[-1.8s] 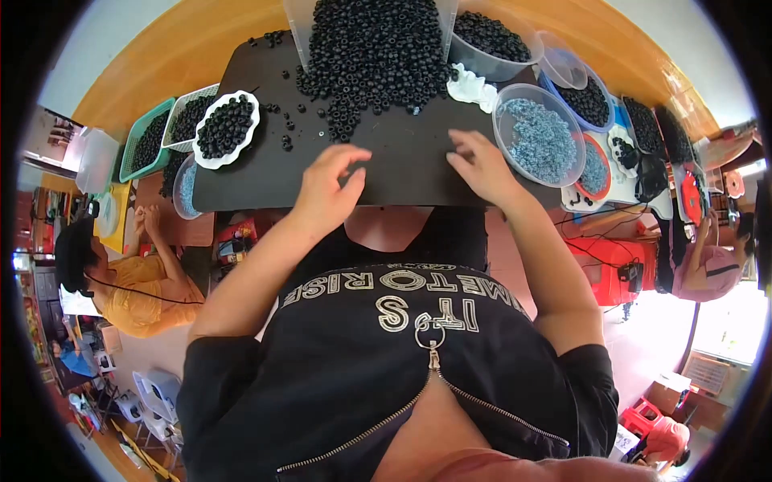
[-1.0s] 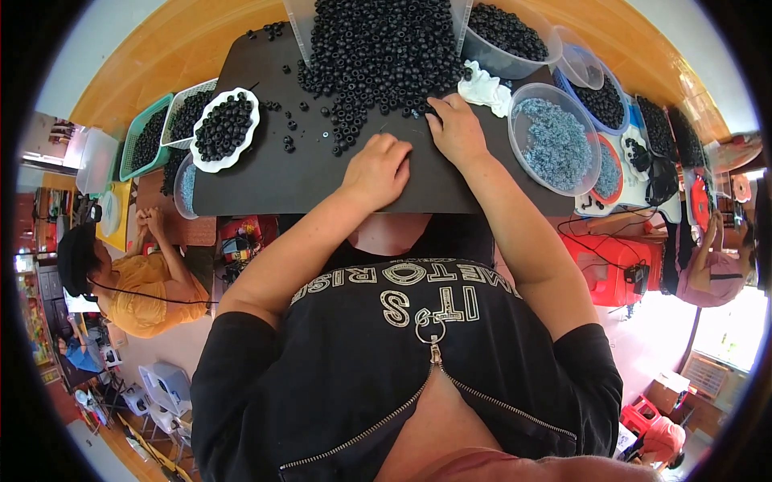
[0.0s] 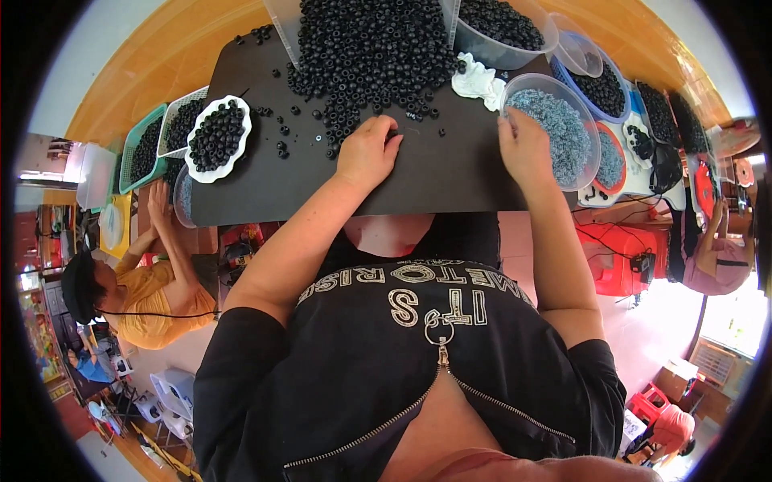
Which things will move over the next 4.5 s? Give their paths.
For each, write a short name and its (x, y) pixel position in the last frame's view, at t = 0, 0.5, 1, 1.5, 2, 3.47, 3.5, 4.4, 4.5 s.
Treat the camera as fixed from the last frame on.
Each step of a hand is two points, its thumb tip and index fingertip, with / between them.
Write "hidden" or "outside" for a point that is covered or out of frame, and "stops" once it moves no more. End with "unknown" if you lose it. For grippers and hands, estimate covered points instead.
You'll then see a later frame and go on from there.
left hand: (398, 136)/(392, 127) (388, 166)/(390, 155) (387, 162)/(386, 150) (392, 163)/(388, 152) (392, 164)/(388, 139) (395, 161)/(400, 154) (395, 161)/(400, 154) (380, 154)/(389, 147) (381, 153)/(392, 147)
right hand: (503, 121)/(510, 109) (492, 138)/(493, 137) (442, 117)/(439, 106) (431, 140)/(428, 129) (423, 145)/(419, 131) (440, 150)/(436, 142) (440, 150)/(435, 143) (427, 162)/(424, 154) (427, 162)/(423, 154)

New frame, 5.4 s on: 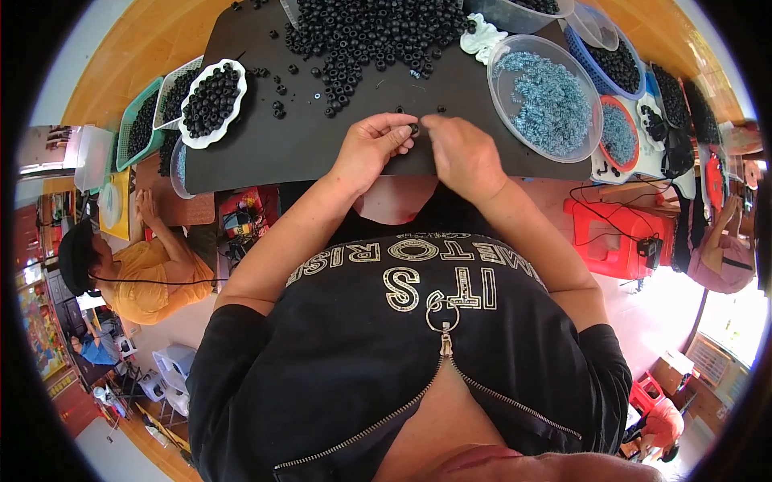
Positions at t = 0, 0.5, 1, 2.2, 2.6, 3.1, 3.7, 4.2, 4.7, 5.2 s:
right hand: (439, 134)/(431, 122) (438, 112)/(441, 108) (425, 117)/(424, 117) (422, 126)/(420, 126) (420, 128)/(420, 130) (422, 135)/(421, 119) (419, 139)/(420, 124) (423, 139)/(421, 120) (418, 144)/(422, 131) (421, 145)/(426, 132)

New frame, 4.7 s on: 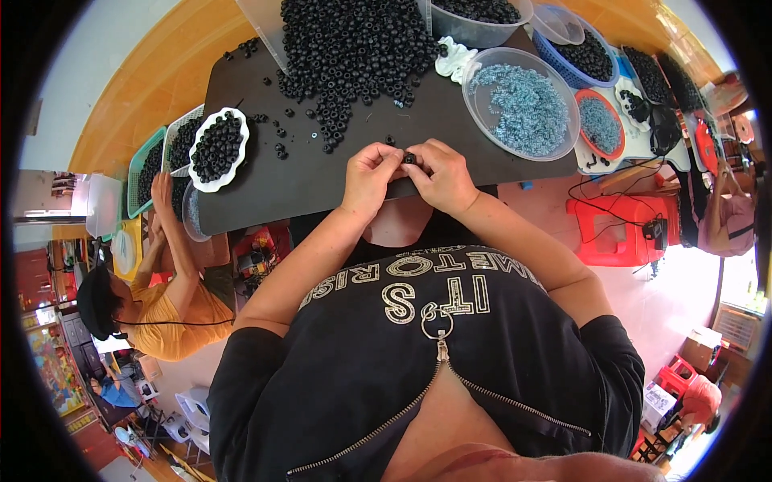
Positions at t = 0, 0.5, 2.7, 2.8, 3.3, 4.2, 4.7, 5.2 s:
black plastic bead: (409, 158) (410, 159) (419, 120) stops
black plastic bead: hidden hidden (389, 138) (389, 138) (389, 138) (386, 138) (375, 137) (370, 142)
left hand: (398, 152)/(401, 156) (394, 153)/(398, 157) (375, 139)/(377, 131) (376, 140)/(378, 130) (377, 137)/(375, 128) (381, 141)/(381, 124) (380, 146)/(377, 132) (364, 145)/(369, 131)
right hand: (409, 168)/(411, 155) (413, 168)/(415, 156) (423, 123)/(420, 113) (422, 124)/(419, 112) (436, 103)/(433, 95) (482, 84)/(483, 82) (423, 135)/(423, 131) (417, 148)/(415, 143)

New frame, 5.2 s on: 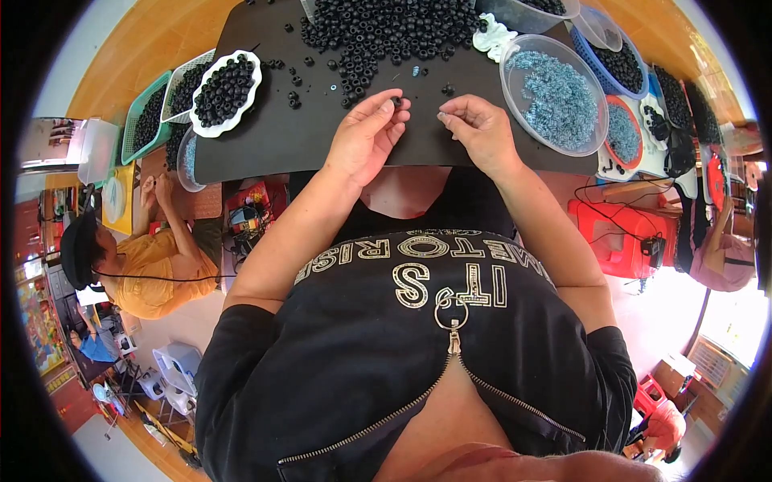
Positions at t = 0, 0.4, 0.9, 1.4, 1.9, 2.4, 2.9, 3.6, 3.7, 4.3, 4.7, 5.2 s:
black plastic bead: (396, 102) (394, 106) (408, 110) (417, 123) (420, 130) (399, 112) (398, 114) (413, 120) stops
tiny light blue ring: (439, 113) (436, 111) (428, 116) (424, 123) hidden hidden hidden hidden hidden hidden hidden hidden
left hand: (389, 104)/(395, 91) (383, 105)/(400, 97) (394, 107)/(409, 105) (405, 117)/(417, 118) (412, 126)/(424, 121) (390, 112)/(397, 103) (388, 113)/(394, 103) (404, 121)/(411, 110) (405, 122)/(411, 110) (405, 119)/(410, 111) (404, 117)/(413, 110) (400, 118)/(402, 117)
right hand: (443, 117)/(442, 111) (441, 117)/(439, 111) (435, 122)/(434, 115) (433, 124)/(429, 118) (434, 133)/(430, 125) (441, 84)/(439, 78) (431, 79)/(431, 73) (425, 120)/(421, 114) (424, 120)/(420, 115) (422, 121)/(418, 119) (423, 123)/(419, 117) (418, 132)/(412, 120)

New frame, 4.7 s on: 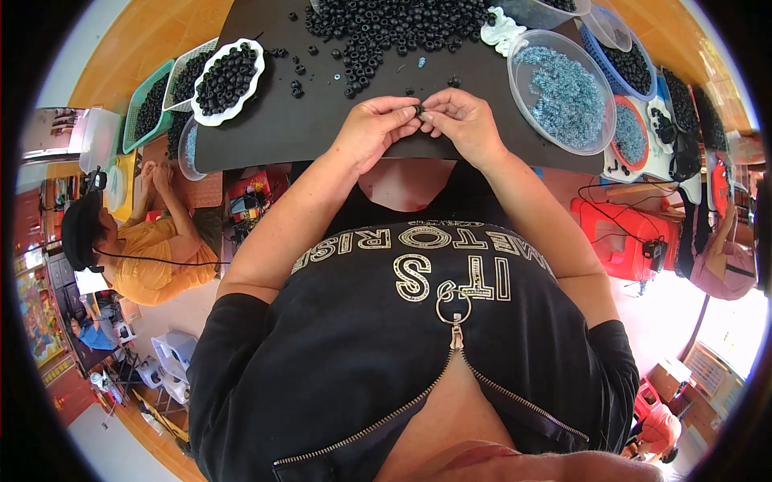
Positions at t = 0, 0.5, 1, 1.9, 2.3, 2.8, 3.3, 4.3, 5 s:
black plastic bead: (419, 111) (415, 115) (416, 117) (420, 124) (442, 117) (516, 127) (562, 170) (543, 131) hidden
left hand: (408, 108)/(417, 101) (403, 109)/(406, 109) (409, 111)/(408, 111) (412, 115)/(412, 123) (406, 106)/(413, 113) (408, 111)/(415, 114) (407, 109)/(416, 111) (406, 117)/(414, 120) (405, 120)/(412, 121)
right hand: (427, 115)/(423, 109) (422, 124)/(416, 112) (419, 127)/(414, 115) (422, 133)/(418, 123) (445, 130)/(442, 112) (509, 139)/(515, 121) (560, 176)/(560, 168) (545, 140)/(543, 125) (538, 37)/(531, 43)

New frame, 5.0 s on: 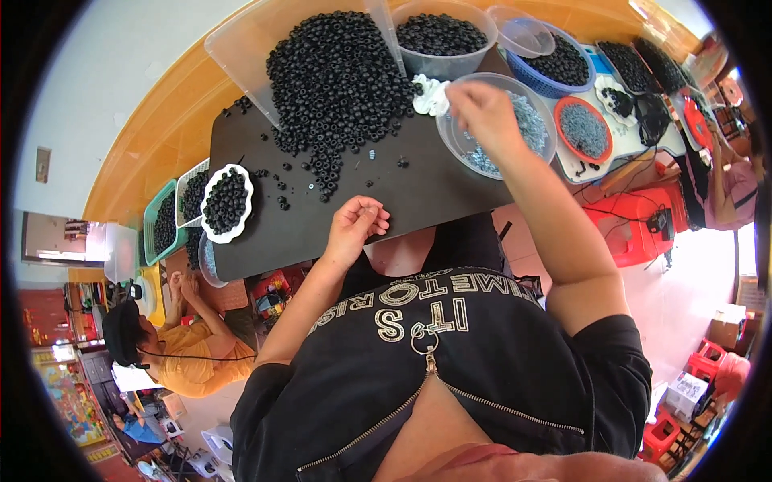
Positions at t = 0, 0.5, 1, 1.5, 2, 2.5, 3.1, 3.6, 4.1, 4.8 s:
black plastic bead: (403, 163) (403, 163) (411, 159) (399, 202) (399, 209) (404, 212) (385, 200) stops
tiny light blue ring: hidden hidden hidden hidden hidden hidden hidden hidden (458, 120) (392, 196)
right hand: (449, 97)/(448, 103) (421, 188)/(417, 181) (414, 166)/(411, 156) (407, 204)/(404, 192) (405, 212)/(403, 205) (408, 215)/(410, 214) (418, 185)/(418, 182) (471, 126)/(477, 124) (464, 116)/(464, 116) (399, 197)/(397, 194)

